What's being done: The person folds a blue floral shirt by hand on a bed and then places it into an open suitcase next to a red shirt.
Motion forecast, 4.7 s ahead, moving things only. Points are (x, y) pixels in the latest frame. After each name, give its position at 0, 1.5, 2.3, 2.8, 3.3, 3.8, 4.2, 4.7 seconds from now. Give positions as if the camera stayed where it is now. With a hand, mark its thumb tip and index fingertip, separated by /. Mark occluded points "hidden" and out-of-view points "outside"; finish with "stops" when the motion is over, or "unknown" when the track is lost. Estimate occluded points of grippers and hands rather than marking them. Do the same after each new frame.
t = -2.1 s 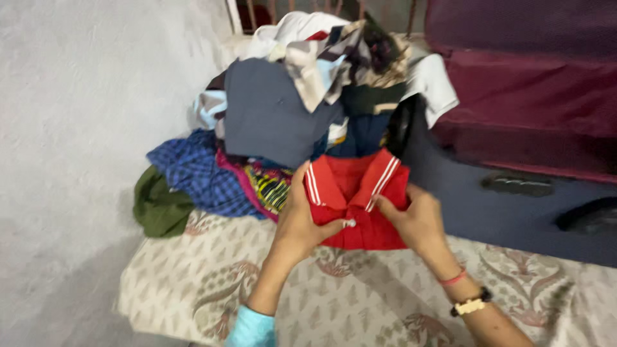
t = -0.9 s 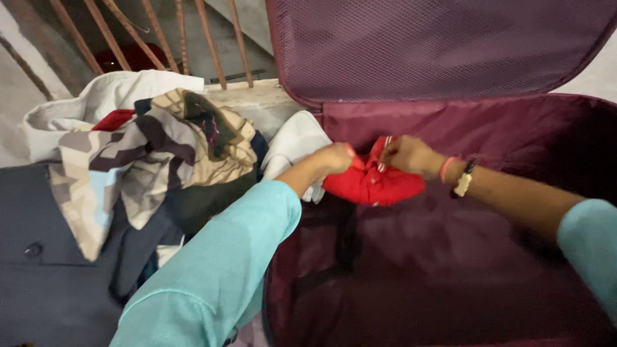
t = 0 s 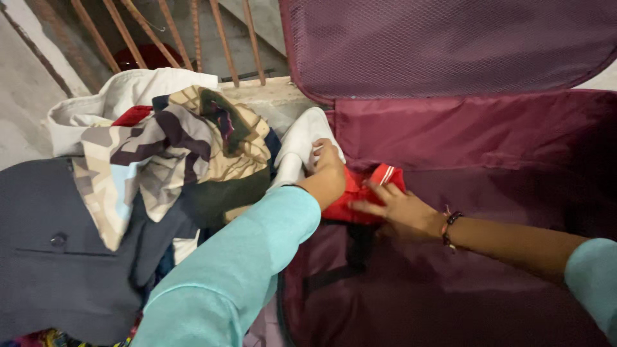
red collared shirt: (364, 196) (362, 188) (349, 214) stops
small white garment: (305, 145) (269, 153) stops
left hand: (316, 176)/(320, 169) (345, 222)/(352, 210) (318, 207)/(305, 160) outside outside outside outside outside
right hand: (386, 229)/(354, 202) (394, 210)/(378, 181) (321, 219)/(313, 169) outside outside outside/(106, 342) outside (147, 332)/(109, 306)

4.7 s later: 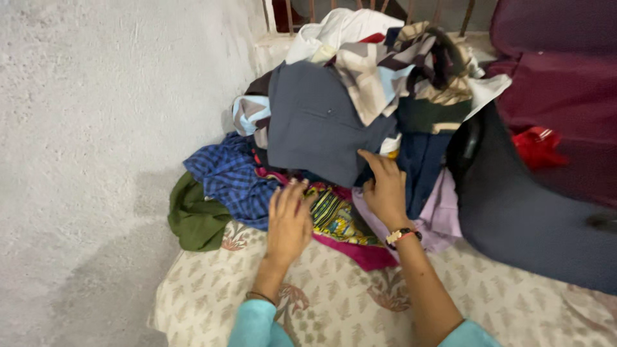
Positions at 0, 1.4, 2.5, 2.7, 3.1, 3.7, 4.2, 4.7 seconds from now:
grey trousers: (316, 123) (331, 46) (325, 65) stops
beige, purple and light blue patterned garment: (381, 75) outside (369, 24) stops
tan and dark green camouflage garment: (439, 87) outside (390, 51) stops
navy blue floral shirt: hidden (367, 144) (367, 144) (367, 144) (367, 144) (357, 143) (359, 156) (361, 212)
left hand: (307, 214)/(314, 193) (294, 43)/(296, 36) (279, 168)/(280, 159) (306, 173)/(305, 161) (323, 163)/(329, 142) (310, 138)/(325, 114) (302, 132)/(316, 106) (305, 141)/(307, 122)
right hand: (371, 183)/(362, 153) (356, 4)/outside (421, 175)/(427, 142) (431, 169)/(430, 142) (379, 154)/(366, 138) (360, 138)/(374, 154) (359, 191)/(371, 201) (386, 304)/(402, 309)

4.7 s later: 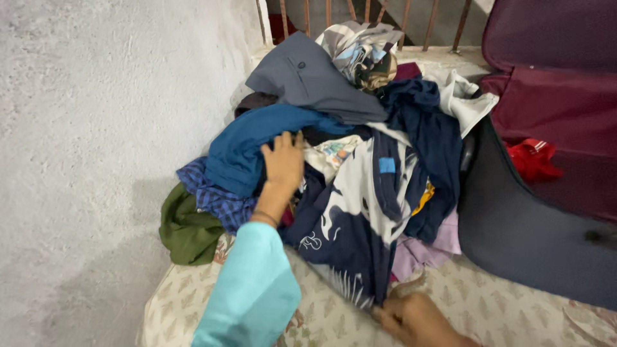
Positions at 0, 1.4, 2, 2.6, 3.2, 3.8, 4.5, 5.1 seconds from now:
navy blue floral shirt: (352, 222) (328, 258) (363, 289) (425, 310) (373, 280) (354, 268) (364, 262) (360, 267)
left hand: (298, 152)/(301, 134) (309, 212)/(300, 219) (334, 226)/(333, 232) (377, 298)/(386, 258) (270, 225)/(269, 219) (277, 230)/(276, 224) (312, 242)/(272, 218) (356, 302)/(355, 281)
right hand: (377, 314)/(393, 320) (343, 283)/(349, 245) (383, 280)/(382, 270) (455, 266)/(451, 267) (459, 253)/(448, 235) (344, 205)/(340, 169) (443, 239)/(437, 216) (453, 331)/(435, 307)

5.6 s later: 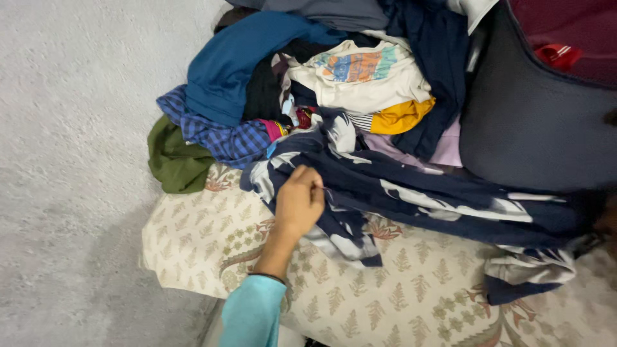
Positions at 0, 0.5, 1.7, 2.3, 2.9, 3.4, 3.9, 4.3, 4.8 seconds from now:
navy blue floral shirt: (395, 198) (392, 199) (348, 233) (313, 224) (307, 211) (316, 214) (320, 215) (316, 212) (321, 209)
left hand: (317, 189)/(319, 186) (341, 256)/(341, 206) (220, 208)/(209, 198) (260, 179)/(247, 158) (257, 154)/(238, 129) (258, 153)/(240, 129) (261, 156)/(243, 133) (259, 162)/(242, 136) (263, 161)/(246, 138)
right hand: (534, 239)/(527, 214) (480, 258)/(480, 222) (336, 138)/(326, 125) (297, 117)/(294, 111) (269, 145)/(254, 123) (280, 154)/(275, 137) (302, 204)/(292, 181) (353, 258)/(336, 229) (464, 317)/(447, 273)

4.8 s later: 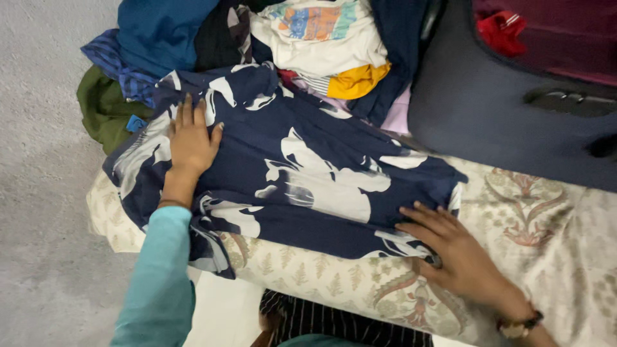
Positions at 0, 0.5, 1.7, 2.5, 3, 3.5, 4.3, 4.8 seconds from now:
navy blue floral shirt: (284, 173) (284, 171) (306, 199) (311, 207) (301, 200) (311, 199) (301, 222) (288, 218)
left hand: (222, 125)/(201, 99) (258, 223)/(262, 199) (248, 98)/(247, 90) (292, 135)/(289, 106) (362, 211)/(363, 192) outside (154, 204)/(123, 187) (144, 219)/(137, 232)
right hand: (410, 263)/(398, 227) (460, 231)/(437, 226) (484, 144)/(490, 141) (447, 191)/(448, 182) (460, 201)/(462, 175) (464, 204)/(465, 180) (364, 229)/(341, 205) (234, 153)/(217, 128)

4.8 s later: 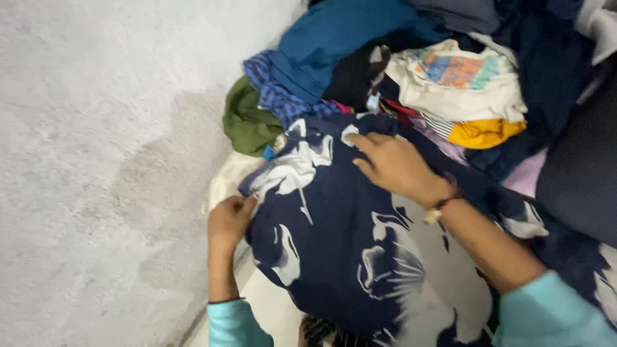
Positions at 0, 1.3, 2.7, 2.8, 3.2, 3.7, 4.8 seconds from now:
navy blue floral shirt: (386, 241) (361, 216) (374, 222) (375, 220) (381, 220) (376, 214) (377, 215)
left hand: (254, 198)/(244, 207) (287, 143)/(288, 130) (279, 106)/(276, 111) (276, 107)/(274, 113) (273, 109)/(275, 112) (279, 100)/(270, 99) (266, 134)/(253, 134)
right hand: (356, 164)/(349, 138) (314, 132)/(298, 112) (343, 157)/(344, 140) (351, 152)/(352, 138) (314, 190)/(299, 161) (304, 205)/(299, 194) (312, 211)/(293, 195)

